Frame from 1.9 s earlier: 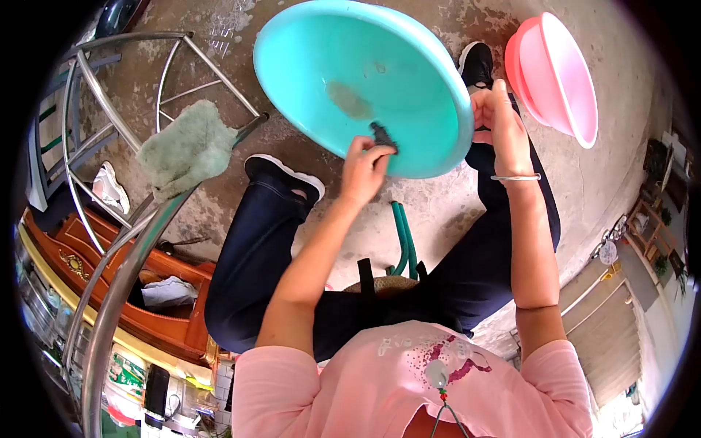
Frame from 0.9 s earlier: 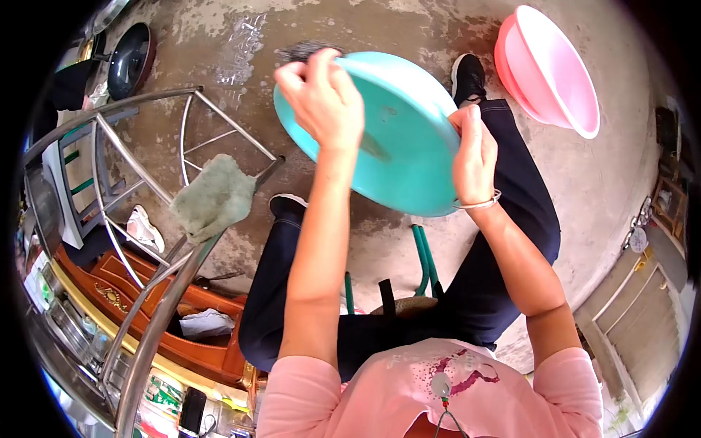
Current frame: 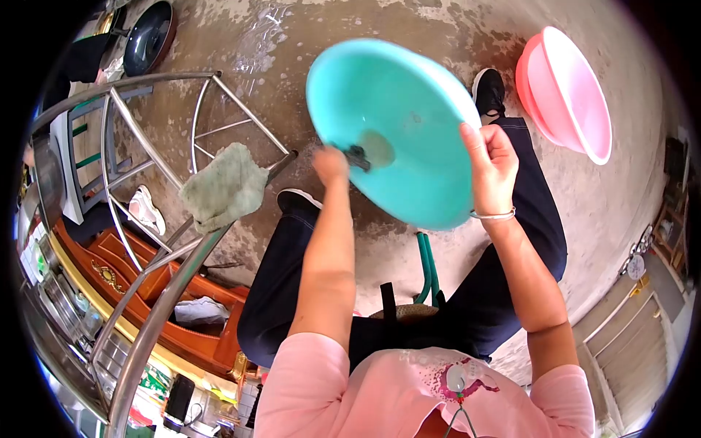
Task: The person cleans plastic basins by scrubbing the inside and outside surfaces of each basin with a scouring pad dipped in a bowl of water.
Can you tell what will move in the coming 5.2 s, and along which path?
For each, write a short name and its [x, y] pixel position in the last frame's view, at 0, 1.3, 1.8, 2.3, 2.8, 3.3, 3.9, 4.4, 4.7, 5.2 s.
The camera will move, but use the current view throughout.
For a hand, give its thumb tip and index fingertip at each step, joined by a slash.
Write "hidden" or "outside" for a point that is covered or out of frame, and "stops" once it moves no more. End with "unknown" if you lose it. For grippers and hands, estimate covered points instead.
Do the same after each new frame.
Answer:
turquoise plastic basin: [392, 131] [406, 138] [444, 139] [428, 168] [462, 167] [483, 129] [484, 123] [478, 127] [473, 128] [471, 129]
dark steel scouring pad: [355, 158] [425, 181] [373, 191] [370, 173] [367, 153] [362, 121] [376, 126] [444, 113] [462, 138] [429, 125]
left hand: [326, 142]/[326, 147] [414, 187]/[419, 186] [358, 181]/[364, 172] [332, 168]/[344, 160] [372, 160]/[367, 162] [379, 125]/[374, 120] [377, 129]/[377, 121] [478, 155]/[478, 131] [455, 144]/[451, 131] [423, 128]/[417, 117]
right hand: [462, 125]/[471, 147] [480, 156]/[484, 153] [525, 186]/[533, 191] [513, 222]/[520, 226] [572, 143]/[541, 135] [575, 137]/[566, 129] [581, 136]/[571, 130] [568, 132]/[561, 126] [566, 129]/[557, 123] [564, 130]/[555, 127]

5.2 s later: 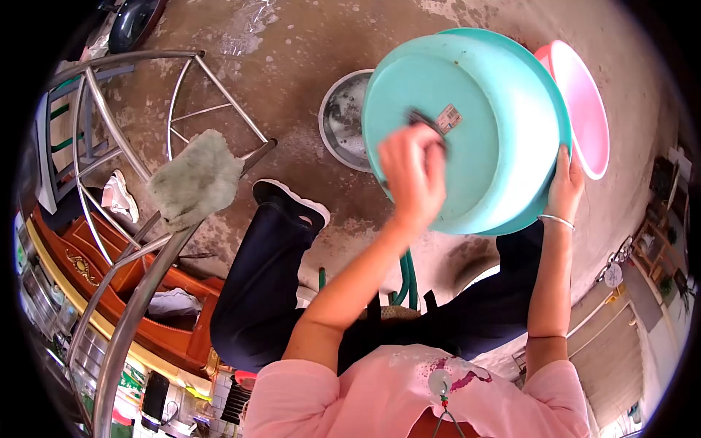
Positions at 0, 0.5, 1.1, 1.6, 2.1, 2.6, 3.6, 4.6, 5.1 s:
turquoise plastic basin: [467, 131] [468, 130] [471, 136] [527, 203] [523, 286] [607, 271] [659, 229] [592, 217] [630, 124]
dark steel scouring pad: [425, 125] [377, 48] [388, 52] [515, 59] [613, 267] [612, 302] [662, 301] hidden [445, 264]
left hand: [417, 127]/[413, 115] [382, 35]/[383, 34] [396, 41]/[398, 35] [540, 78]/[538, 64] [600, 265]/[616, 256] [599, 314]/[618, 308] [628, 322]/[644, 315] unknown
right hand: [565, 145]/[555, 139] [558, 152]/[553, 140] [555, 149]/[544, 153] [563, 201]/[560, 193] [576, 245]/[568, 231] [615, 269]/[607, 250] [652, 251]/[635, 229] [640, 207]/[606, 197] [647, 189]/[628, 157]

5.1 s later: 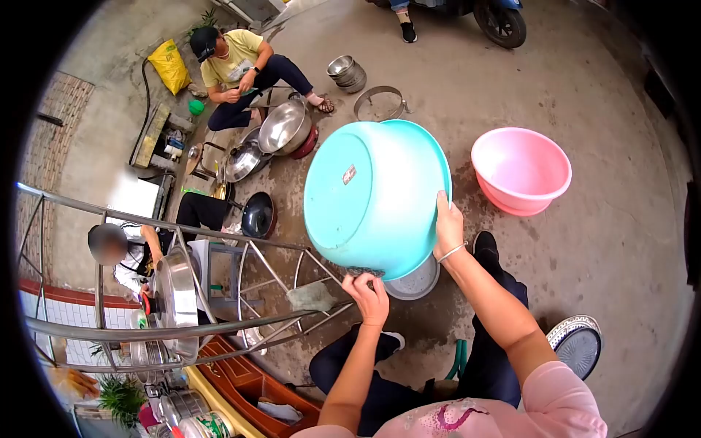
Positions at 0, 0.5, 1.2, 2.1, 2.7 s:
turquoise plastic basin: [377, 199] [361, 195] [375, 234] [378, 192] [369, 190]
dark steel scouring pad: [367, 275] hidden hidden [356, 225] [379, 183]
left hand: [375, 275]/[366, 273] [286, 227]/[291, 218] [356, 196]/[357, 193] [365, 221]/[354, 210] [371, 185]/[378, 176]
right hand: [442, 187]/[427, 191] [438, 186]/[424, 193] [407, 220]/[411, 225] [414, 184]/[412, 195] [377, 207]/[389, 197]

